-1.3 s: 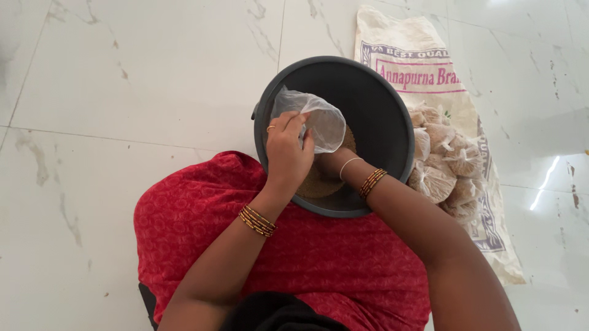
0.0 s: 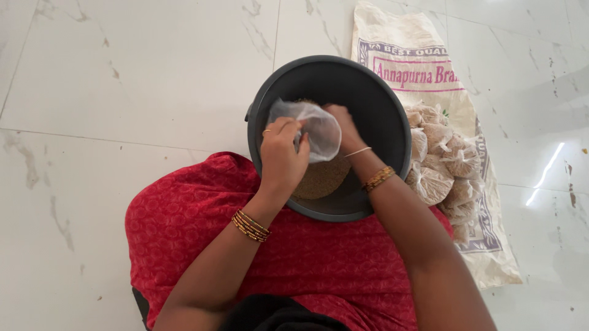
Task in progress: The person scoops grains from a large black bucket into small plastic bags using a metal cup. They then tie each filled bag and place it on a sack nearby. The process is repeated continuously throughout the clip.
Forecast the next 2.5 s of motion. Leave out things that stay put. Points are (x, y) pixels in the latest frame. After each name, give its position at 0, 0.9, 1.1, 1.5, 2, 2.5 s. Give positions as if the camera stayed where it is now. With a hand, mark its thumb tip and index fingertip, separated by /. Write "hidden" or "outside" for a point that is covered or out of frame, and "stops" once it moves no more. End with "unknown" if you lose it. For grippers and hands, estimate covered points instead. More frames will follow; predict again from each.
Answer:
clear plastic bag: (309, 129) (307, 142) (307, 141) (291, 125) (320, 135) (318, 150)
small metal cup: hidden (348, 143) (343, 151) (329, 154) (327, 159) (346, 142)
left hand: (304, 136)/(302, 128) (300, 155)/(306, 137) (302, 155)/(310, 126) (305, 154)/(322, 129) (306, 153)/(322, 131) (304, 156)/(315, 127)
right hand: (312, 126)/(316, 120) (342, 158)/(354, 157) (339, 166)/(350, 162) (323, 169)/(336, 148) (323, 172)/(323, 147) (333, 148)/(363, 124)

